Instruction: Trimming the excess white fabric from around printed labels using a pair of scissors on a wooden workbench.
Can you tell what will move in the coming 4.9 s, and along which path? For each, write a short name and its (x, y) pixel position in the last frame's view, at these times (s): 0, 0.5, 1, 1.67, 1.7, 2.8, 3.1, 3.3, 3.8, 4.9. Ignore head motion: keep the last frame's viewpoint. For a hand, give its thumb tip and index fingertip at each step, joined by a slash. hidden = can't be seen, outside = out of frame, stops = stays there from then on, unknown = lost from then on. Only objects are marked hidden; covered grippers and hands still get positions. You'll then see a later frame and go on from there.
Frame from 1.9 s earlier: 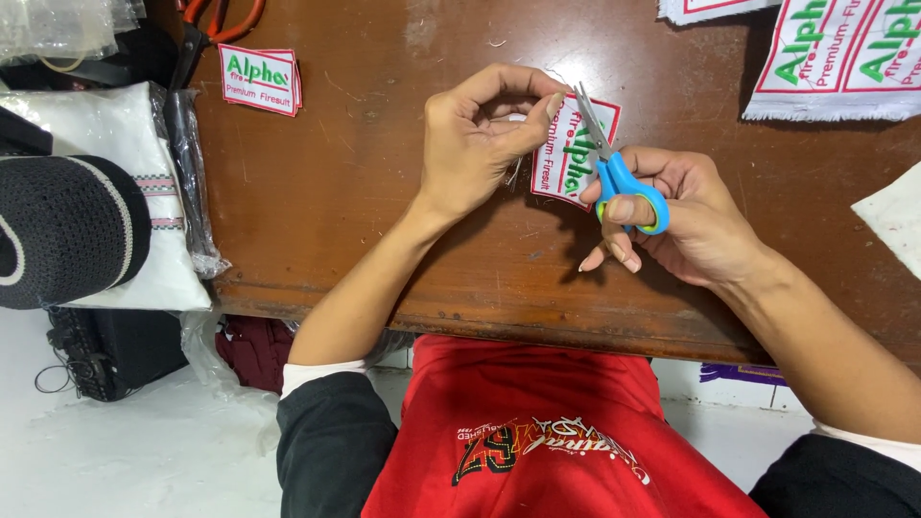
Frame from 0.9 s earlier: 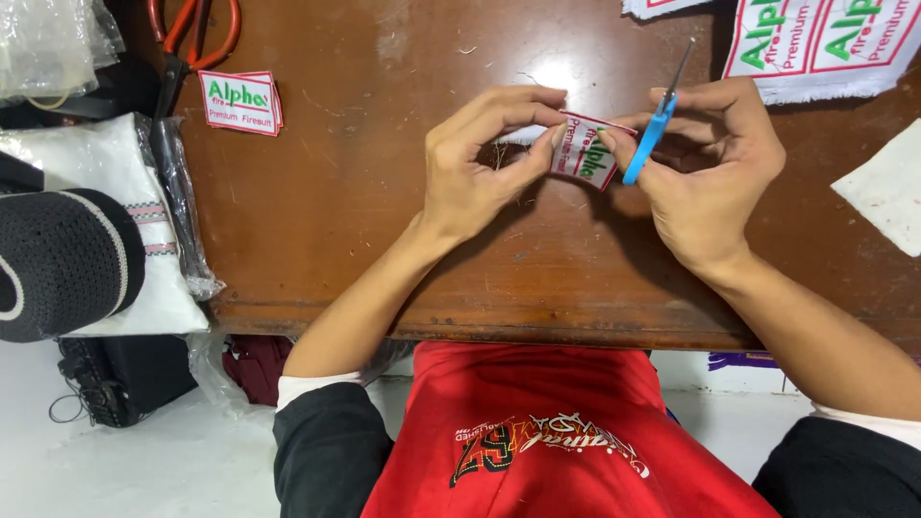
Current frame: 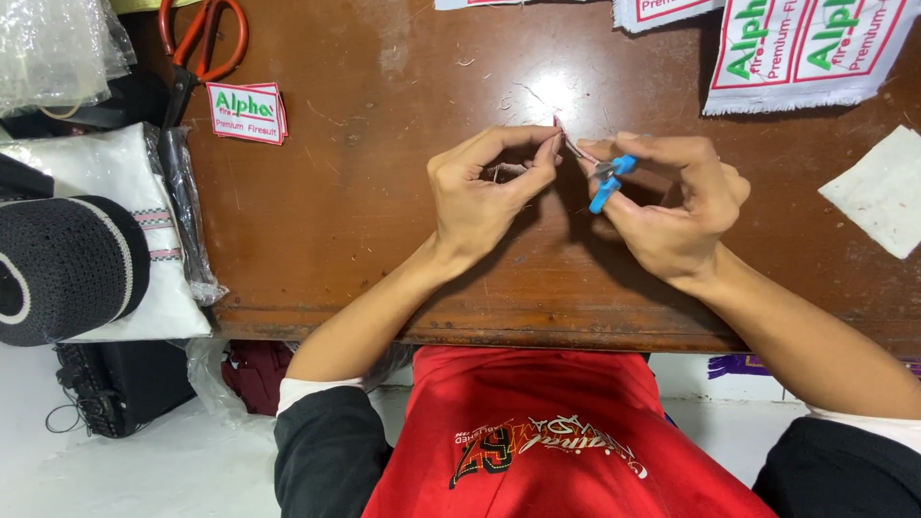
blue-handled scissors: (612, 173) (640, 146) (651, 114) (584, 177) (584, 177) (636, 117) (644, 96) (663, 84) (632, 119) (619, 133)
white Alpha label with red border: (576, 147) (581, 155) (561, 150) (534, 146) (534, 146) (534, 146) (561, 157) (578, 141) (562, 167) (590, 189)
left hand: (556, 147)/(554, 132) (558, 144)/(559, 126) (540, 132)/(540, 112) (516, 129)/(521, 126) (515, 131)/(521, 127) (516, 123)/(519, 120) (536, 135)/(538, 122) (504, 111)/(514, 120) (533, 130)/(543, 108) (544, 160)/(540, 156)
right hand: (589, 160)/(629, 141) (597, 147)/(656, 124) (590, 154)/(653, 112) (578, 238)/(591, 216) (578, 238)/(591, 216) (589, 165)/(645, 140) (593, 141)/(646, 114) (608, 125)/(665, 105) (590, 155)/(644, 124) (582, 167)/(628, 127)

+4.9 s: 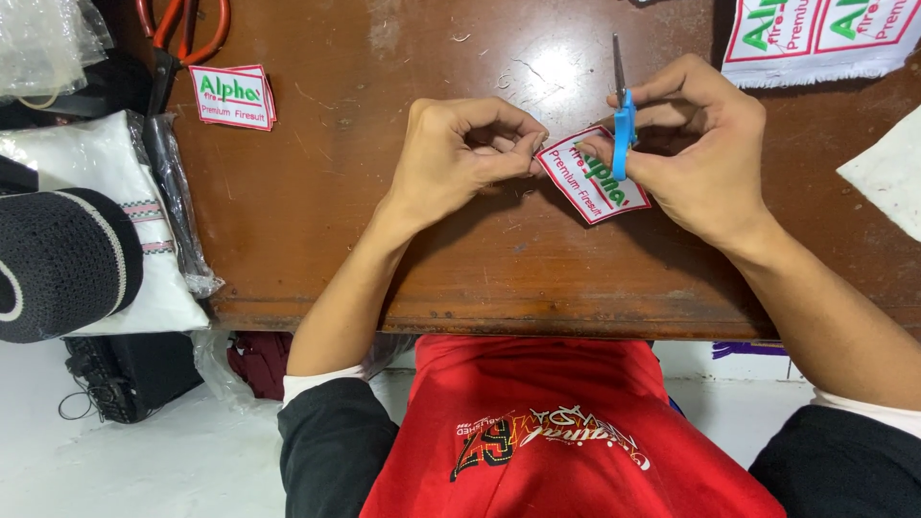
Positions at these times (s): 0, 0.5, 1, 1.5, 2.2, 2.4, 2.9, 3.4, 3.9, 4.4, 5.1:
blue-handled scissors: (625, 112) (623, 110) (629, 100) (640, 91) (643, 88) (655, 82) (639, 87) (660, 74) (649, 79) (612, 112) (598, 116)
white Alpha label with red border: (593, 174) (596, 174) (575, 171) (583, 168) (585, 157) (588, 149) (566, 155) (578, 178) (570, 181) (517, 144) (508, 153)
left hand: (544, 144)/(540, 139) (560, 162)/(560, 139) (540, 119)/(543, 122) (547, 153)/(530, 115) (537, 123)/(544, 98) (553, 150)/(546, 88) (553, 134)/(553, 93) (567, 160)/(572, 116) (565, 155)/(569, 116) (525, 103)/(517, 64) (516, 108)/(508, 70)
right hand: (584, 150)/(634, 106) (585, 150)/(634, 108) (589, 154)/(635, 105) (592, 145)/(647, 100) (590, 146)/(649, 103) (598, 130)/(662, 97) (589, 140)/(642, 103) (602, 125)/(630, 91) (596, 132)/(620, 101) (642, 136)/(632, 97) (623, 117)/(617, 90)

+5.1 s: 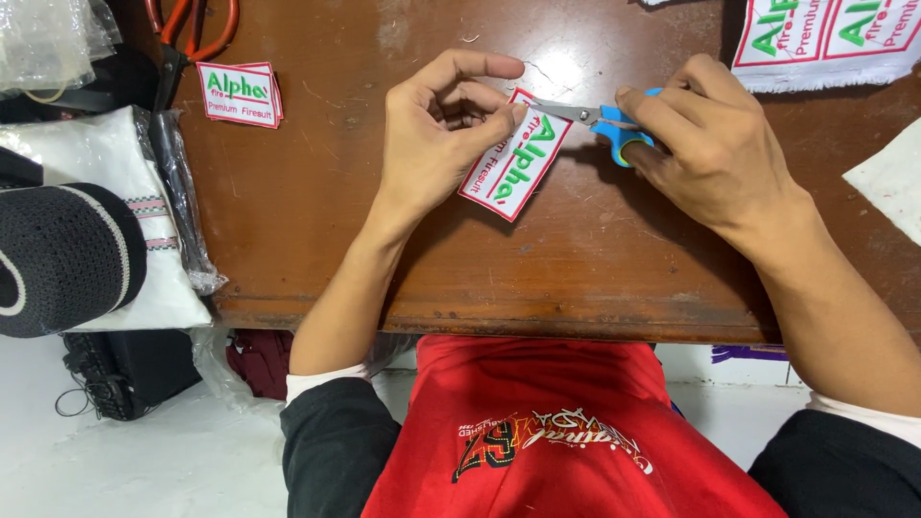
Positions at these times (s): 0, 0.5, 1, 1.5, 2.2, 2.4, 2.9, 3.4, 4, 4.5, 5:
blue-handled scissors: (604, 119) (597, 135) (592, 140) (590, 143) (602, 130) (622, 109) (640, 89) (643, 131) (586, 159) (587, 159) (598, 148)
white Alpha label with red border: (515, 155) (474, 156) (470, 159) (469, 162) (475, 158) (491, 149) (580, 139) (562, 92) (577, 88) stops
left hand: (524, 111)/(516, 73) (504, 128)/(527, 105) (499, 137)/(524, 114) (505, 138)/(523, 122) (498, 131)/(525, 115) (507, 114)/(523, 88) (554, 137)/(564, 90) (524, 101)/(515, 63) (533, 107)/(525, 69) (538, 110)/(529, 72) (526, 102)/(512, 67)
right hand: (629, 121)/(624, 94) (627, 122)/(614, 107) (624, 126)/(610, 113) (612, 123)/(608, 118) (639, 115)/(622, 106) (618, 138)/(641, 104) (594, 133)/(640, 110) (604, 191)/(645, 134) (585, 212)/(593, 193) (585, 210)/(586, 194) (584, 204)/(589, 160)

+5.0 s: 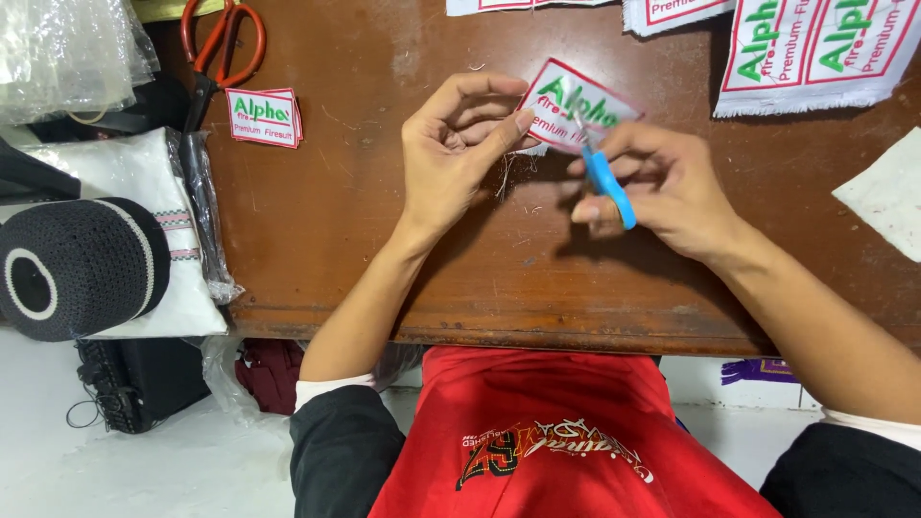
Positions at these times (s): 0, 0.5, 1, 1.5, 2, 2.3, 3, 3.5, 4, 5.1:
blue-handled scissors: (596, 164) (643, 106) (635, 120) (636, 114) (590, 194) (585, 179) (581, 178) (580, 177) (604, 161) (658, 107)
white Alpha label with red border: (576, 108) (610, 161) (608, 162) (602, 156) (580, 131) (582, 133) (581, 128) (580, 127) (574, 125) (591, 163)
left hand: (528, 122)/(516, 90) (569, 155)/(583, 131) (573, 162)/(573, 143) (564, 147)/(560, 138) (534, 119)/(526, 108) (540, 124)/(530, 113) (537, 124)/(529, 114) (536, 121)/(528, 112) (529, 118)/(527, 104) (568, 148)/(555, 111)
right hand: (583, 216)/(588, 175) (604, 168)/(647, 112) (594, 166)/(643, 118) (594, 161)/(643, 113) (579, 248)/(580, 233) (573, 226)/(580, 220) (570, 224)/(573, 214) (569, 224)/(575, 213) (584, 213)/(589, 197) (598, 146)/(658, 123)

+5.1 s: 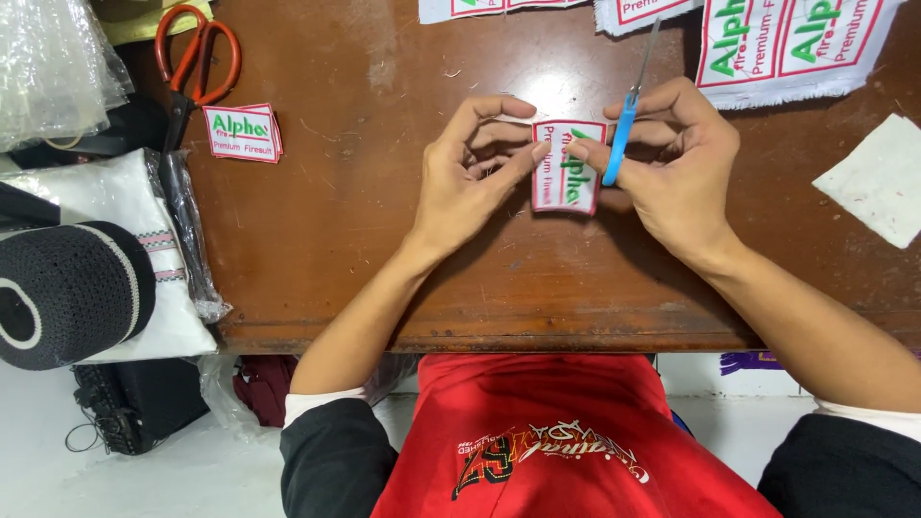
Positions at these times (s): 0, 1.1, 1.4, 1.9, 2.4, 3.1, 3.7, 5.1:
blue-handled scissors: (629, 108) (617, 126) (615, 119) (583, 183) (579, 182) (578, 180) (613, 153) (626, 106)
white Alpha label with red border: (567, 167) (532, 161) (532, 169) (494, 158) (494, 162) (496, 161) (504, 158) (529, 153)
left hand: (542, 153)/(527, 117) (540, 147)/(540, 139) (533, 149)/(535, 144) (502, 137)/(502, 132) (507, 140)/(504, 134) (507, 137)/(503, 134) (503, 134)/(502, 136) (521, 150)/(511, 92)
right hand: (572, 149)/(631, 123) (564, 167)/(614, 139) (561, 167)/(613, 136) (588, 244)/(582, 217) (583, 239)/(577, 218) (582, 235)/(576, 214) (580, 202)/(608, 171) (583, 156)/(627, 130)

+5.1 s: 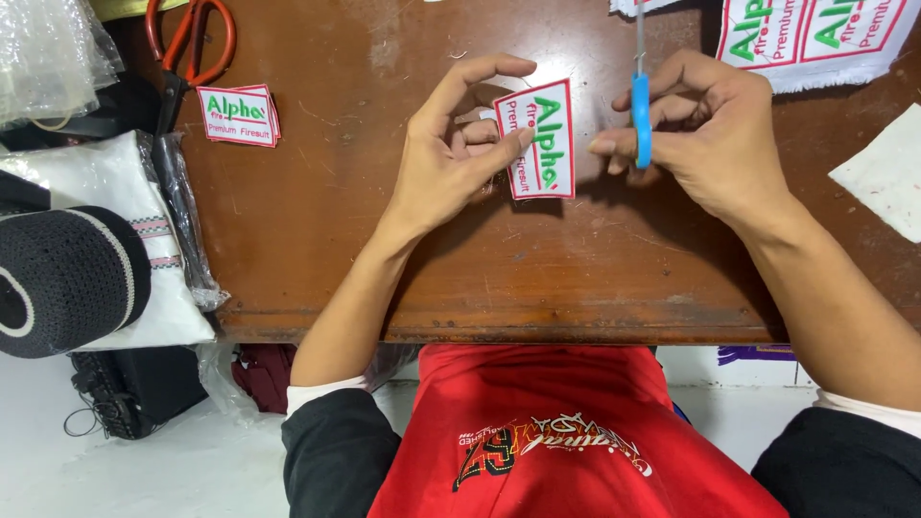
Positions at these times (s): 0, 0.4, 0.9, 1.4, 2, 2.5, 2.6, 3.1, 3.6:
blue-handled scissors: (640, 91) (621, 118) (641, 81) (626, 78) (566, 164) (565, 158) stops
white Alpha label with red border: (538, 140) (526, 120) (526, 119) (525, 117) (531, 109) (529, 111) (527, 111) (522, 102) (548, 97)
left hand: (530, 136)/(521, 74) (520, 121)/(511, 61) (517, 116)/(504, 60) (512, 116)/(512, 67) (510, 117)/(504, 79) (496, 104)/(507, 83) (496, 106)/(507, 85) (502, 110)/(510, 80) (500, 108)/(511, 92)
right hand: (593, 143)/(640, 117) (593, 175)/(645, 108) (617, 137)/(655, 127) (621, 131)/(630, 56) (574, 226)/(553, 186) (582, 205)/(560, 190) (583, 204)/(558, 185) (581, 203)/(555, 184) (574, 205)/(553, 167)

